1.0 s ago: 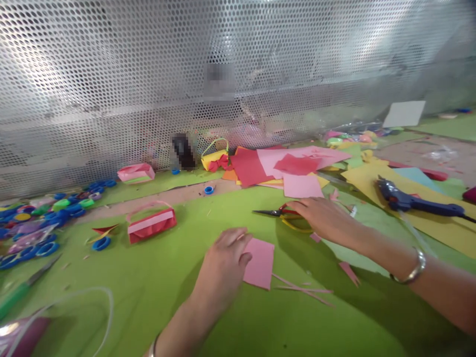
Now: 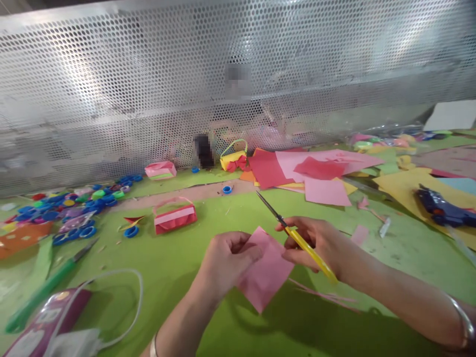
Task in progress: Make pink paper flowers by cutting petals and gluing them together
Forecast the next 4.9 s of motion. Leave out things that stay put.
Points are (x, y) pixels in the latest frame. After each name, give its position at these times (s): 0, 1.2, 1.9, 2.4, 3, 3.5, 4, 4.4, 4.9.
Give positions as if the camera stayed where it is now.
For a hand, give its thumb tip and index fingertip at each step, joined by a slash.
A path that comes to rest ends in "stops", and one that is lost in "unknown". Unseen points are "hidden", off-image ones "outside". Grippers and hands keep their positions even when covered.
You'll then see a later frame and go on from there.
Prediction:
small pink paper sheet: (263, 269) (248, 252) (250, 254) (250, 256) (253, 261) (254, 262) (257, 268) (260, 274) (263, 279)
scissors with yellow and red handles: (295, 235) (305, 245) (306, 249) (307, 251) (304, 253) (304, 255) (302, 257) (300, 259) (300, 262)
left hand: (266, 246)/(264, 254) (248, 229)/(246, 239) (250, 231)/(247, 239) (249, 228)/(246, 244) (254, 231)/(249, 248) (253, 232)/(249, 248) (259, 235)/(257, 248) (263, 239)/(261, 251) (267, 244)/(262, 259)
right hand: (280, 255)/(277, 236) (297, 254)/(290, 259) (296, 256)/(297, 260) (294, 260)/(297, 266) (293, 266)/(288, 267) (293, 267)/(290, 269) (290, 270)/(288, 272) (291, 272)/(290, 275) unknown

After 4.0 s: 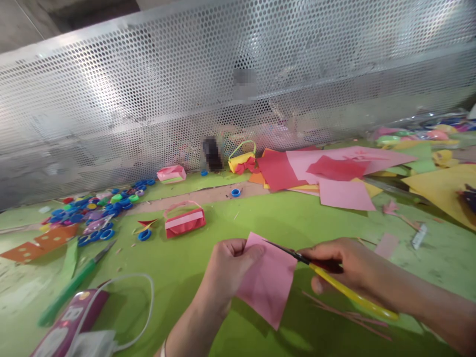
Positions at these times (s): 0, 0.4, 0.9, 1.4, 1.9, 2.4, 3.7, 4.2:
small pink paper sheet: (267, 280) (271, 286) (274, 292) (279, 297) (280, 300) (281, 305) (284, 276) (271, 250)
scissors with yellow and red handles: (318, 269) (316, 270) (316, 274) (316, 277) (319, 278) (316, 284) (334, 247) hidden
left hand: (269, 244)/(267, 257) (273, 249)/(272, 261) (278, 254)/(273, 270) (282, 260)/(276, 275) (283, 263)/(273, 278) (285, 271)/(286, 277) (287, 254)/(284, 261) (292, 259)/(289, 262)

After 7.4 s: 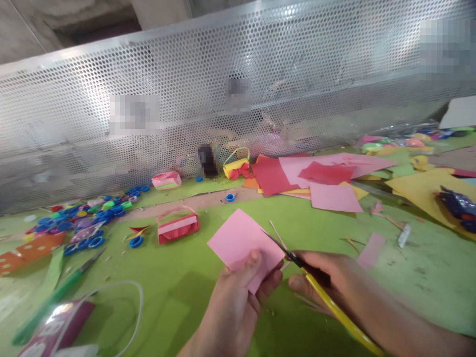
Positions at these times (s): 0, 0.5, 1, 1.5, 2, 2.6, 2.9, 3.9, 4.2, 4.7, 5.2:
small pink paper sheet: (245, 249) (247, 250) (252, 253) (253, 253) (258, 258) (261, 260) (263, 260) (265, 265) (274, 272) (277, 276) (276, 276)
left hand: (260, 251)/(262, 246) (262, 252)/(265, 248) (267, 253)/(269, 249) (267, 254)/(271, 252) (274, 260)/(279, 259) (279, 262)/(286, 267) (280, 264)/(286, 266) (280, 263)/(288, 268) (291, 276)/(294, 275) (295, 277)/(298, 279) (294, 275)/(298, 278)
right hand: (290, 282)/(298, 294) (291, 280)/(307, 302) (295, 276)/(306, 297) (299, 272)/(317, 296) (302, 270)/(313, 293) (301, 275)/(317, 293) (300, 270)/(308, 292) (295, 254)/(309, 278) (297, 259)/(297, 269) (300, 256)/(307, 272) (298, 247)/(314, 278)

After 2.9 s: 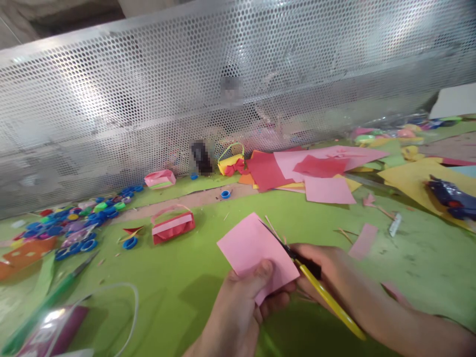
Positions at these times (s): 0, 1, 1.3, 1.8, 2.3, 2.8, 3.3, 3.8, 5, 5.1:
small pink paper sheet: (257, 257) (260, 261) (268, 268) (271, 272) (270, 271) (271, 272) (271, 272) (272, 272) (295, 316) (275, 290)
scissors with yellow and red handles: (303, 270) (302, 268) (307, 269) (307, 270) (306, 270) (307, 271) (307, 272) (309, 267) (314, 259) (314, 258)
left hand: (274, 259)/(280, 261) (274, 259)/(282, 264) (285, 271)/(288, 270) (289, 272)/(292, 273) (288, 270)/(293, 273) (288, 274)/(292, 276) (290, 274)/(295, 274) (290, 271)/(295, 271) (279, 264)/(275, 269) (264, 252)/(260, 256)
right hand: (294, 265)/(302, 286) (289, 249)/(303, 272) (291, 253)/(291, 264) (294, 250)/(301, 266) (292, 242)/(308, 272) unknown

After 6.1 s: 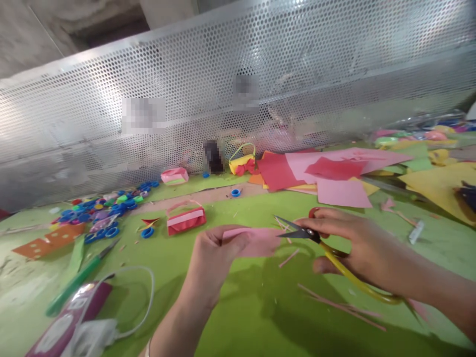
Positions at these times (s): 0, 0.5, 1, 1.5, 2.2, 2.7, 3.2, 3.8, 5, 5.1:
small pink paper sheet: (254, 242) (257, 246) (257, 248) (259, 250) (259, 251) (263, 254) (271, 261) (273, 262) (277, 266) (277, 267)
scissors with yellow and red handles: (327, 244) (322, 249) (322, 252) (323, 255) (324, 258) (324, 259) (322, 264) (322, 267) stops
left hand: (251, 236)/(254, 232) (257, 238)/(258, 236) (256, 237)/(257, 236) (255, 239)/(257, 237) (256, 240)/(259, 233) (259, 244)/(266, 242) (266, 248)/(272, 248) (268, 251)/(273, 249) (272, 255)/(277, 251) (275, 258)/(280, 251)
right hand: (304, 262)/(291, 226) (301, 267)/(284, 231) (301, 267)/(288, 241) (302, 270)/(292, 247) (305, 272)/(303, 255) (313, 253)/(295, 248) (316, 262)/(291, 253) (317, 260)/(308, 267) (309, 260)/(298, 261) (309, 261)/(298, 260)

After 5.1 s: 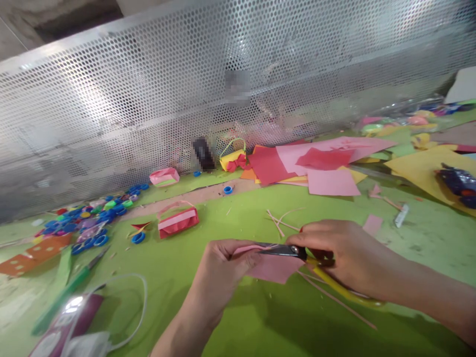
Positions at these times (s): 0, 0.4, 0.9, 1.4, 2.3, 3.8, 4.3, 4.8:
small pink paper sheet: (269, 265) (271, 267) (272, 264) (274, 272) (278, 291) stops
scissors with yellow and red handles: (313, 260) (314, 263) (313, 262) (313, 261) (311, 249) (308, 269) (310, 266) (302, 271)
left hand: (266, 256)/(271, 248) (269, 260)/(277, 250) (269, 253)/(273, 255) (271, 256)/(269, 262) (265, 240)/(266, 261) (256, 240)/(257, 253) (260, 239)/(261, 255) (259, 242)/(263, 256)

